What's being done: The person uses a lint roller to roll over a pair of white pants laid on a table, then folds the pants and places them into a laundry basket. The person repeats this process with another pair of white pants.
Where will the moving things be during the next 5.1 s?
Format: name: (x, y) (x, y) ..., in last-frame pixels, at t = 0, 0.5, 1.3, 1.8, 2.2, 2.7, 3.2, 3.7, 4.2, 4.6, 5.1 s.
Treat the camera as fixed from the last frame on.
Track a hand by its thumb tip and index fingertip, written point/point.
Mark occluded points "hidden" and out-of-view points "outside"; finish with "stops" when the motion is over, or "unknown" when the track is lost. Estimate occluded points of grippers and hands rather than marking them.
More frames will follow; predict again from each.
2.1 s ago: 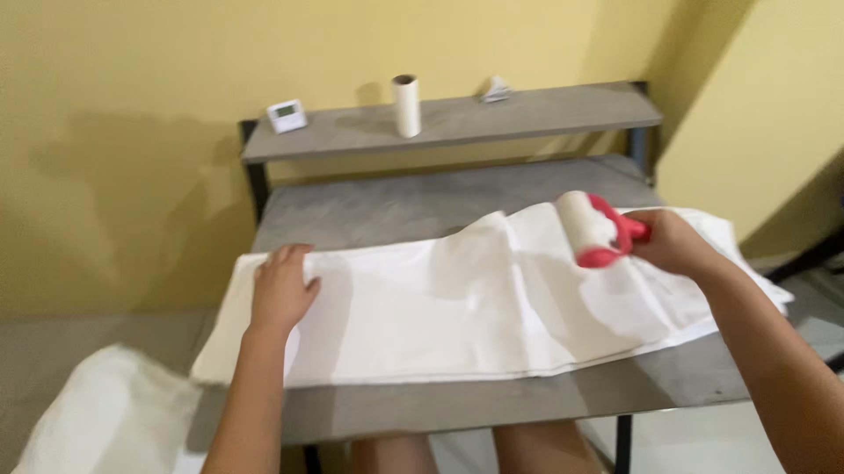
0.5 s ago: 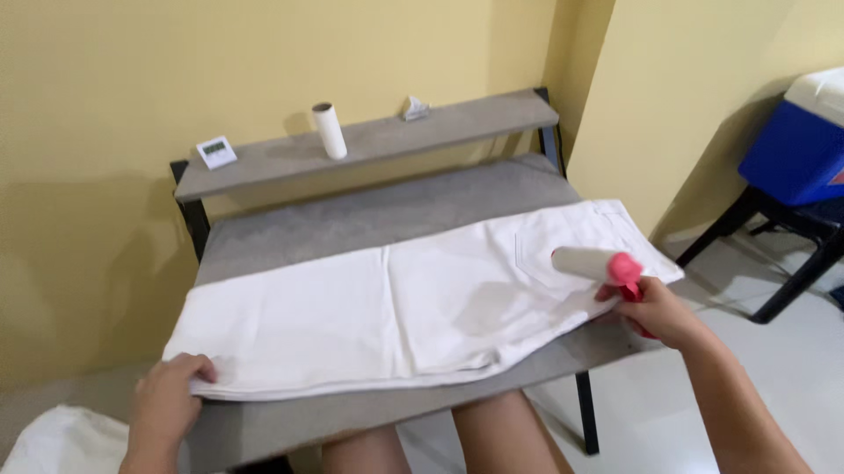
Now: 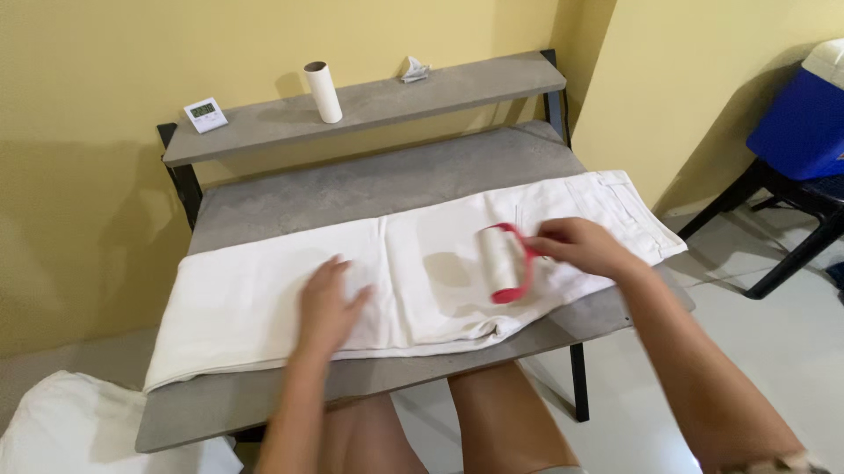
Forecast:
red-handled lint roller: (510, 259) (490, 266) (514, 259) (506, 261) (583, 211) (441, 228) (518, 203) (499, 214) (312, 265) (270, 277) (420, 244)
left hand: (369, 289)/(347, 263) (406, 284)/(381, 254) (403, 285)/(380, 256) (384, 284)/(374, 257) (389, 277)/(372, 252) (377, 273)/(360, 247) (369, 273)/(348, 248) (327, 275)/(296, 253) (214, 314)/(191, 296) (206, 313)/(190, 295) (191, 345)/(187, 333)
right hand: (533, 245)/(536, 252) (497, 249)/(519, 248) (530, 239)/(544, 239) (517, 243)/(536, 243) (600, 195)/(621, 200) (448, 212)/(466, 211) (531, 188)/(549, 187) (512, 194)/(525, 197) (317, 252)/(337, 249) (280, 260)/(299, 262) (443, 238)/(440, 226)

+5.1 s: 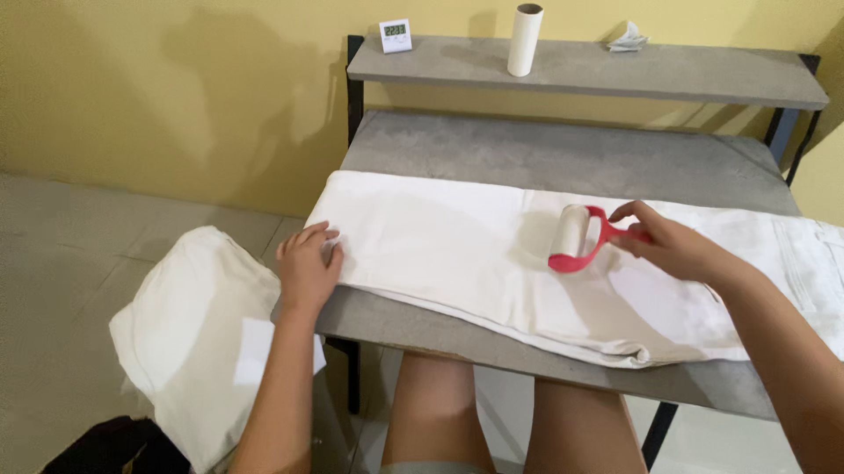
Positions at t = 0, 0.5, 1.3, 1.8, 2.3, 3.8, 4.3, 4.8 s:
red-handled lint roller: (582, 237) (493, 292) (438, 272) (558, 220) (414, 186) (526, 284) (405, 286) (471, 289)
left hand: (337, 248)/(335, 236) (312, 262)/(314, 250) (301, 257)/(306, 249) (327, 292)/(325, 255) (336, 281)/(342, 259) (384, 302)/(380, 284) (369, 298)/(373, 284) (368, 297)/(372, 283)
right hand: (615, 242)/(612, 227) (525, 302)/(511, 284) (466, 274)/(459, 261) (587, 252)/(601, 235) (441, 189)/(436, 174) (569, 283)/(559, 271) (441, 289)/(427, 275) (508, 289)/(496, 278)

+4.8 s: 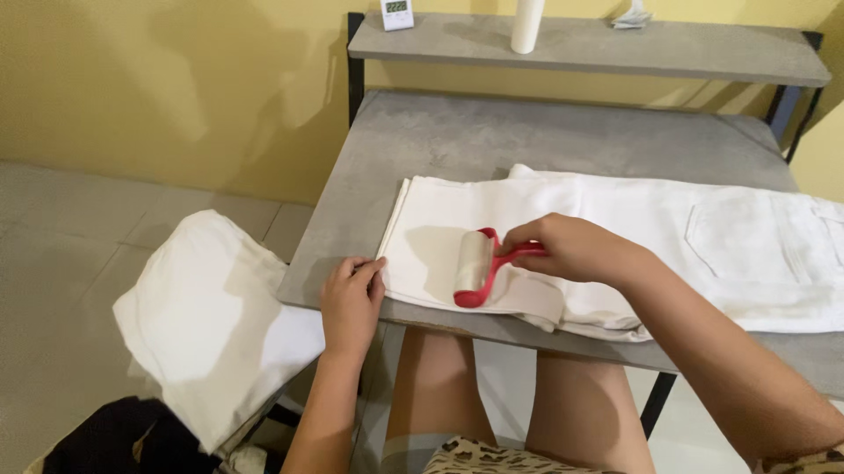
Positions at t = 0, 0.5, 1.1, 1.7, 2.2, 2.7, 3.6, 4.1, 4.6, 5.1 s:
red-handled lint roller: (481, 266) (560, 211) (442, 205) (494, 207) (428, 205) (498, 245) (558, 238) (821, 242) outside outside
white pants: (620, 244) (620, 244) (620, 244) (620, 244) (620, 244) (620, 244) (662, 257) (717, 251) (713, 254) (730, 267)
left hand: (379, 276)/(382, 262) (399, 270)/(395, 244) (430, 274)/(392, 227) (444, 278)/(387, 231) (444, 279)/(384, 231) (387, 268)/(379, 251) (413, 268)/(387, 264) (735, 159)/(684, 126) outside/(838, 233) (584, 257)/(535, 224)
right hand: (518, 265)/(505, 255) (597, 214)/(588, 204) (469, 206)/(463, 194) (520, 200)/(512, 192) (453, 208)/(446, 199) (531, 240)/(517, 233) (604, 253)/(589, 232) outside/(832, 277) outside outside

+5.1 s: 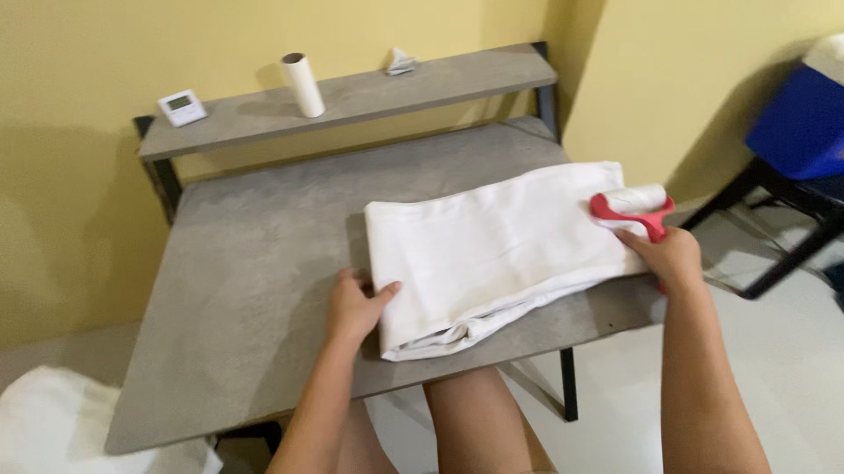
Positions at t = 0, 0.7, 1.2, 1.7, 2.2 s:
red-handled lint roller: (636, 211) (375, 214) outside outside outside
white pants: (498, 254) (243, 398) outside outside outside
left hand: (397, 286)/(353, 270) outside outside outside outside
right hand: (620, 235)/(647, 253) (387, 260)/(382, 245) outside (46, 430)/(48, 419) outside

